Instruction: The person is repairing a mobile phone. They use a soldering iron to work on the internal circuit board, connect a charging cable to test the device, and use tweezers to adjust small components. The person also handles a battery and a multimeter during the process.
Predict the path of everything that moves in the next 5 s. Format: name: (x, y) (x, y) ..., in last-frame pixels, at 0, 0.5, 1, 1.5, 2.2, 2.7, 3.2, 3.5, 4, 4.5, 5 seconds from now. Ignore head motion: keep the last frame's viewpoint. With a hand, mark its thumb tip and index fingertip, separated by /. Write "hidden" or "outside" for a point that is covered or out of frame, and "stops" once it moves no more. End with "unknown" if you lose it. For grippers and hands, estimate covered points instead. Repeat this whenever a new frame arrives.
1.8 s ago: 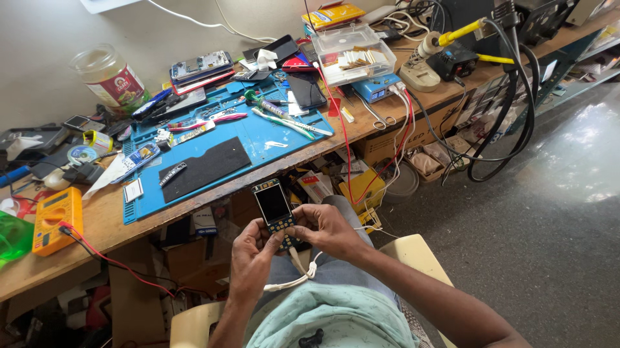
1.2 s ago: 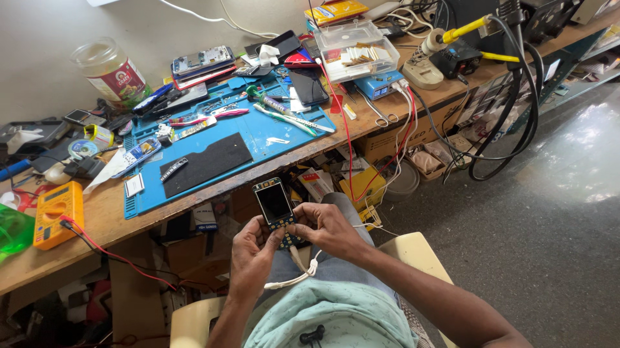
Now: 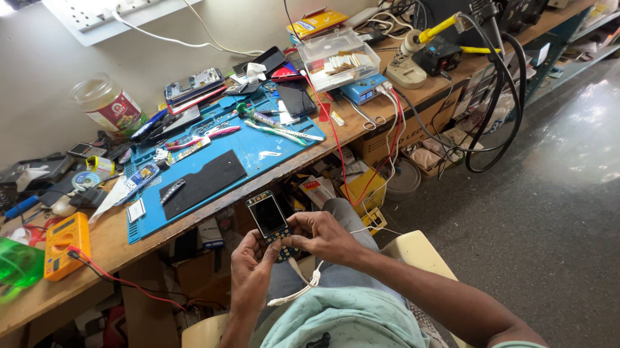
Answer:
keypad phone with exposed circuit board: (272, 224) (273, 225) (273, 225) (274, 223) (264, 210) (268, 216) (263, 217) (244, 211) (240, 216) (241, 223) (261, 226)
white charging cable: (314, 277) (313, 279) (313, 279) (313, 278) (293, 267) (291, 274) (297, 276) (294, 259) (289, 262) (293, 270) (308, 273)
left hand: (280, 242)/(279, 233) (281, 243)/(279, 234) (281, 243)/(279, 235) (281, 240)/(279, 232) (270, 227)/(267, 223) (276, 231)/(274, 227) (270, 234)/(268, 228) (254, 225)/(251, 222) (255, 226)/(247, 216) (254, 235)/(250, 229) (270, 242)/(269, 235)
right hand: (285, 243)/(282, 236) (285, 244)/(283, 237) (285, 243)/(283, 237) (285, 242)/(285, 237) (282, 223)/(273, 216) (279, 216)/(265, 183) (280, 212)/(271, 195) (279, 236)/(277, 236) (278, 239)/(276, 240) (274, 250)/(278, 257) (278, 243)/(274, 233)

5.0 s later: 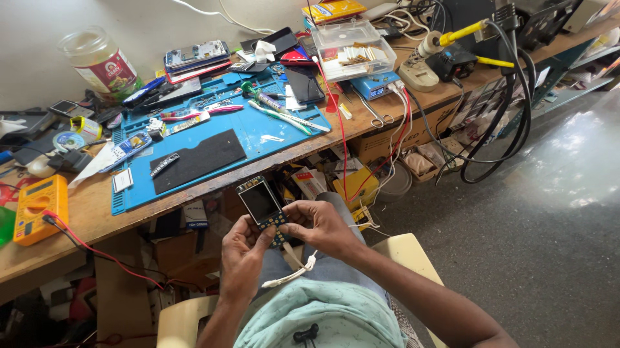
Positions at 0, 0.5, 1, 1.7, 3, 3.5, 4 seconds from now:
keypad phone with exposed circuit board: (265, 211) (268, 211) (268, 209) (267, 199) (273, 207) (271, 204) (268, 196)
white charging cable: (309, 263) (308, 263) (305, 264) (292, 257) (303, 262) (303, 259) (293, 253)
left hand: (274, 227)/(272, 220) (277, 230)/(277, 221) (275, 227)/(276, 220) (272, 219)/(269, 215) (278, 225)/(277, 221) (276, 223)/(274, 213) (271, 214)/(269, 211)
right hand: (282, 229)/(278, 218) (283, 229)/(281, 222) (282, 229)/(280, 221) (279, 218)/(279, 217) (282, 225)/(282, 226) (285, 220)/(284, 216) (279, 213)/(279, 214)

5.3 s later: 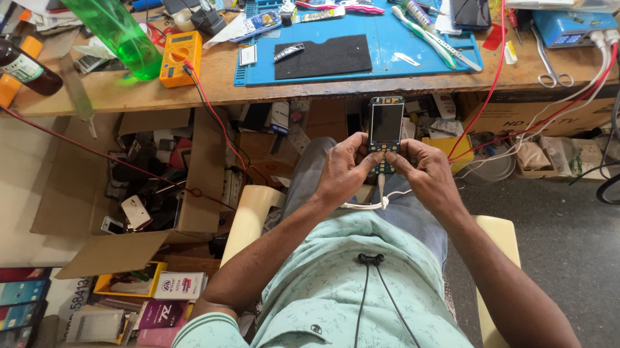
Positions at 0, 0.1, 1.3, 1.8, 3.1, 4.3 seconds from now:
keypad phone with exposed circuit board: (386, 133) (385, 134) (364, 120) (363, 107) (356, 132) (339, 122)
white charging cable: (384, 201) (384, 201) (394, 192) (376, 186) (363, 214) (348, 205)
left hand: (383, 154)/(380, 151) (381, 153)/(378, 150) (368, 139)/(370, 132) (364, 129)/(369, 120) (349, 125)/(362, 123) (324, 109)/(346, 113)
right hand: (388, 156)/(385, 156) (389, 157)/(386, 157) (392, 153)/(390, 153) (381, 154)/(373, 161) (386, 133)/(377, 101) (372, 142)/(363, 117)

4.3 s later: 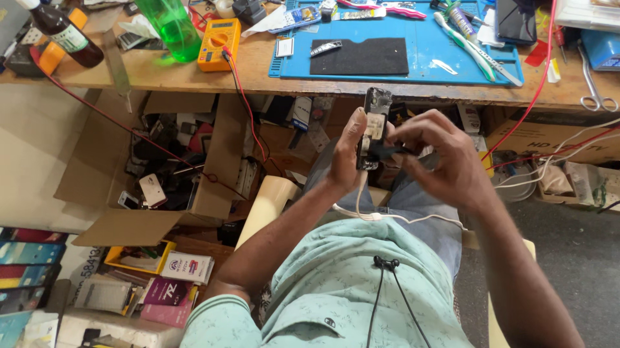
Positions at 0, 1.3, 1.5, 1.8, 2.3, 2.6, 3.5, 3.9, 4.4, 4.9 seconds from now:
keypad phone with exposed circuit board: (373, 129) (372, 107) (370, 108) (372, 106) (369, 117) (341, 104) (367, 144) (371, 149) (365, 139) (345, 129)
white charging cable: (378, 216) (383, 190) (385, 188) (387, 187) (390, 194) (378, 177) stops
flat phone battery: (389, 152) (425, 45) stops
left hand: (359, 114)/(381, 120) (375, 119)/(370, 95) (368, 114)/(367, 94) (373, 119)/(369, 93) (371, 128)/(365, 102) (349, 132)/(342, 103) (364, 132)/(365, 120) (365, 133)/(372, 123) (361, 141)/(363, 120) (344, 134)/(346, 113)
right hand: (407, 152)/(401, 127) (379, 151)/(375, 155) (381, 151)/(377, 153) (385, 149)/(380, 153) (381, 164)/(379, 175) (414, 179)/(419, 161) (377, 149)/(378, 138) (377, 150)/(378, 141) (377, 138)/(375, 130) (417, 80)/(410, 75)

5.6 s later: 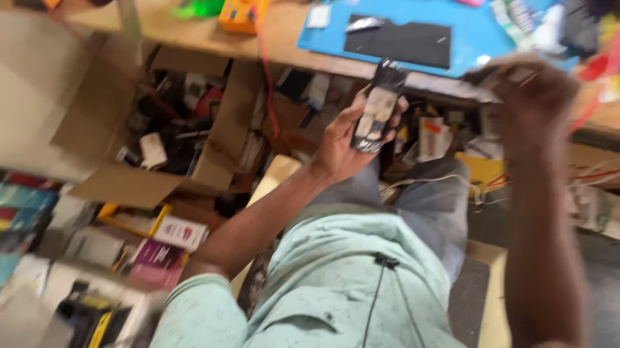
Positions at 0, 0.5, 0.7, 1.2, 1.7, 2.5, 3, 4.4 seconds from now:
keypad phone with exposed circuit board: (379, 106) (383, 111) (387, 115) (398, 118) (393, 115) (394, 106) (421, 21) (428, 17)
flat phone battery: (484, 73) (444, 109) (412, 127) (400, 129) (388, 128) hidden hidden hidden
metal tweezers: hidden hidden hidden hidden hidden hidden (559, 54) (477, 46)
left hand: (360, 105)/(386, 90) (367, 105)/(394, 91) (368, 113)/(392, 97) (374, 116)/(399, 98) (369, 113)/(392, 99) (396, 133)/(394, 113) (424, 45)/(426, 33) (432, 31)/(428, 26)
right hand: (489, 83)/(494, 79) (448, 116)/(447, 89) (427, 129)/(432, 94) (410, 128)/(412, 103) (394, 125)/(403, 109) (411, 131)/(414, 111) (558, 68)/(556, 56) (457, 38)/(465, 24)

